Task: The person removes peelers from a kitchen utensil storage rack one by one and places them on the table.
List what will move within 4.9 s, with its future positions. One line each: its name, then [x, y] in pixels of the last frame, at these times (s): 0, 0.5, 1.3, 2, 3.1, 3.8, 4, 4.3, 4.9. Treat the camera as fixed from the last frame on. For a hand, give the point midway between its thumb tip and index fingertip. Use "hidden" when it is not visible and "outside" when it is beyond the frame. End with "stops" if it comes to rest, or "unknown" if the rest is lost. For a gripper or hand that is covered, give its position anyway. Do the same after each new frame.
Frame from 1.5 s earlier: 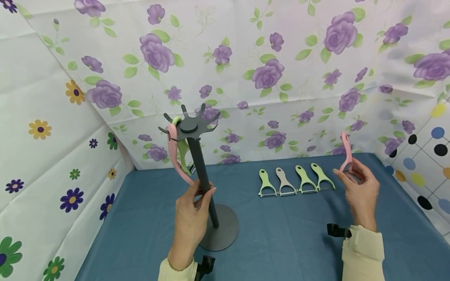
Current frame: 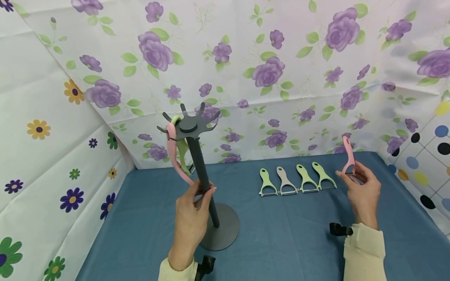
pink peeler: [349, 156] [351, 157] [350, 159] [348, 163] [347, 170] [348, 172] [348, 173] [347, 173] [344, 177]
right hand: [340, 165] [341, 166] [341, 168] [339, 171] [341, 177] [343, 180] [343, 180] stops

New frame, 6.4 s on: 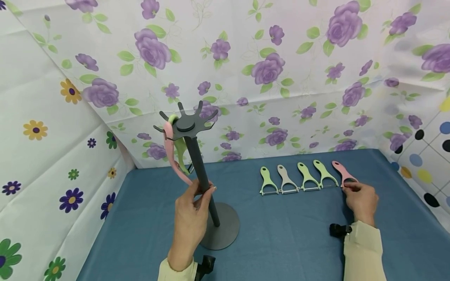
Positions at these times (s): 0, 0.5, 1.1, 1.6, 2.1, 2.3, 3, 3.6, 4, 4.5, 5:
pink peeler: [170, 154] [170, 154] [170, 154] [170, 154] [170, 154] [170, 154] [170, 154] [170, 154] [170, 155] [175, 154] [187, 156]
right hand: [340, 185] [338, 185] [335, 184] [336, 184] [337, 183] [337, 182] [335, 171] [330, 162] [315, 159] [296, 160] [278, 164]

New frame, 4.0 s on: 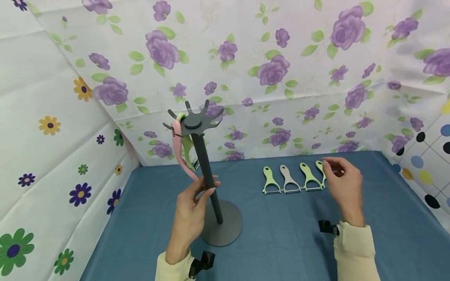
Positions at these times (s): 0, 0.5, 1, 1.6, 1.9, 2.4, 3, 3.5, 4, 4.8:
pink peeler: [178, 151] [183, 150] [194, 153] [208, 149] [213, 146] [215, 146] stops
right hand: [318, 159] [299, 160] [282, 163] [271, 164] [262, 165] [248, 168] [233, 170] [222, 169] [214, 166] [217, 166]

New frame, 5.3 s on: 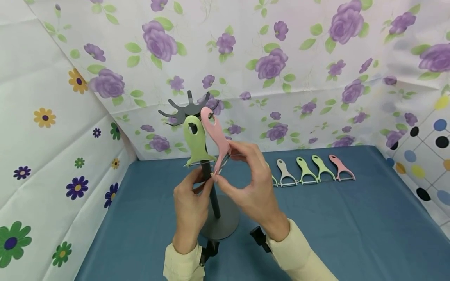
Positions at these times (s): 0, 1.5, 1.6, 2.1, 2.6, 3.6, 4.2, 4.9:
pink peeler: [219, 138] [238, 134] [242, 134] [256, 136] [272, 136] [290, 139] [303, 143] [312, 145]
right hand: [218, 159] [236, 157] [240, 156] [253, 157] [267, 155] [285, 157] [299, 160] [307, 161]

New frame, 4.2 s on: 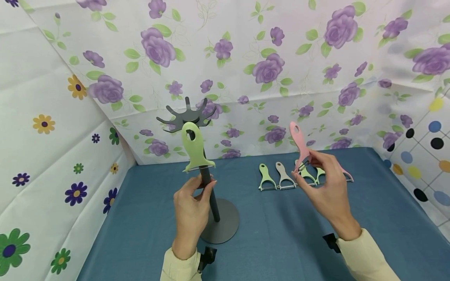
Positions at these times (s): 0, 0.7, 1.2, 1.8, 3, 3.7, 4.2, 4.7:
pink peeler: [301, 146] [310, 147] [318, 149] [326, 152] [338, 154] [342, 154] [344, 154] [349, 154]
right hand: [297, 162] [305, 163] [313, 165] [321, 168] [332, 167] [336, 167] [339, 165] [344, 165]

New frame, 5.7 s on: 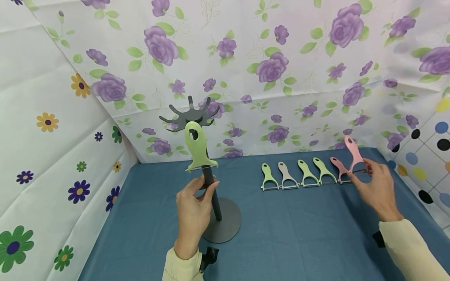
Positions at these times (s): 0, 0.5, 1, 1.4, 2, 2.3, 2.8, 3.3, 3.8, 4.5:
pink peeler: [356, 155] [358, 156] [359, 157] [360, 158] [363, 158] [363, 159] [363, 160] [362, 164] [360, 167] [360, 168]
right hand: [350, 166] [353, 165] [354, 166] [355, 167] [359, 167] [360, 167] [360, 168] [360, 171] [359, 175] [358, 176]

